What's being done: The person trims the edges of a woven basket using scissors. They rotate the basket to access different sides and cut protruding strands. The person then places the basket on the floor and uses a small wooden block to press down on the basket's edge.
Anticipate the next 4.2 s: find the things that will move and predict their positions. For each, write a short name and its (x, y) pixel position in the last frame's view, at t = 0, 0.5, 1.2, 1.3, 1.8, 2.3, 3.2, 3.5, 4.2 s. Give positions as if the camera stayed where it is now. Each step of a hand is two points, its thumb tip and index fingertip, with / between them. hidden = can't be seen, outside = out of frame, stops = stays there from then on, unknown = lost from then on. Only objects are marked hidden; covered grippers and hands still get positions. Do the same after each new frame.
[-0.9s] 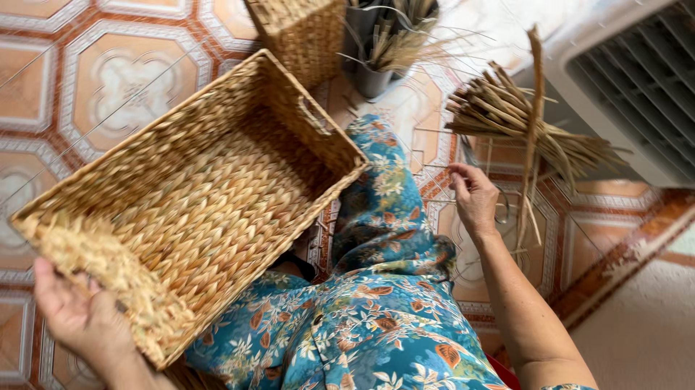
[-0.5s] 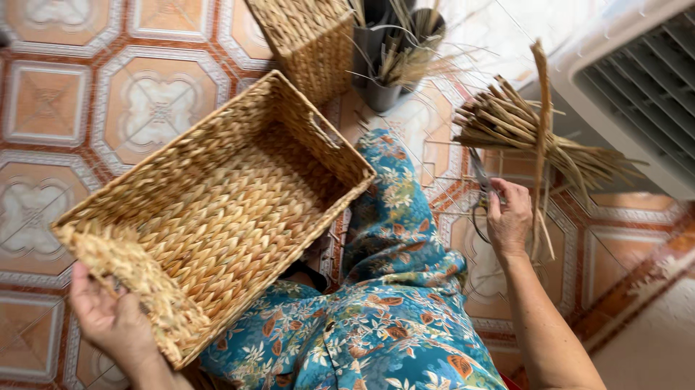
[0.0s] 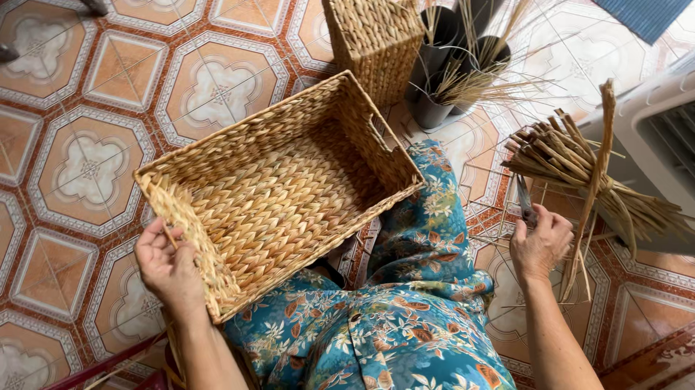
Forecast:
rectangular woven basket: (280, 193) (281, 185) (199, 196) (126, 170) (136, 47) (249, 39) (264, 50) stops
metal scissors: (527, 208) (522, 206) (483, 189) (462, 186) (375, 95) (356, 89) (344, 84) (344, 85) (332, 78)
left hand: (188, 243)/(162, 224) (192, 231)/(176, 215) (85, 222)/(99, 212) (27, 202)/(43, 194) (104, 25)/(106, 22) (286, 52)/(287, 23) (322, 60)/(325, 59) (327, 57)/(329, 58) (211, 154)/(212, 140)
right hand: (517, 223)/(534, 210) (521, 234)/(532, 209) (477, 209)/(491, 179) (459, 192)/(469, 163) (368, 102)/(375, 77) (337, 94)/(361, 64) (351, 112)/(348, 75) (353, 111)/(347, 74) (341, 98)/(337, 62)

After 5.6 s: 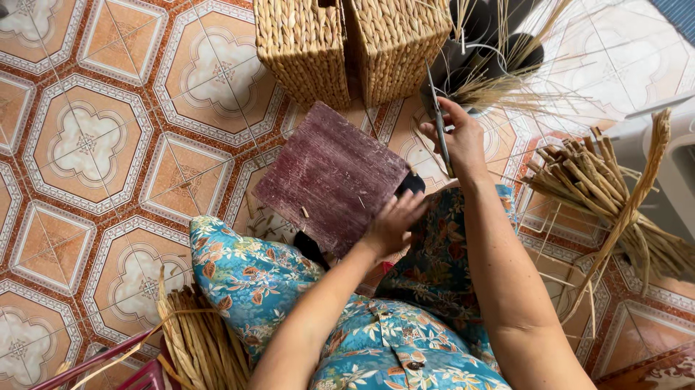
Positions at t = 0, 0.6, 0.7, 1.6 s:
metal scissors: (440, 125) (416, 128) (406, 127) (399, 150)
left hand: (413, 229)/(415, 198) (314, 261)/(309, 242) (310, 261)/(308, 244) (253, 230)/(221, 214)
right hand: (420, 128)/(435, 100) (400, 136)/(410, 104) (390, 139)/(398, 103) (387, 162)/(388, 146)

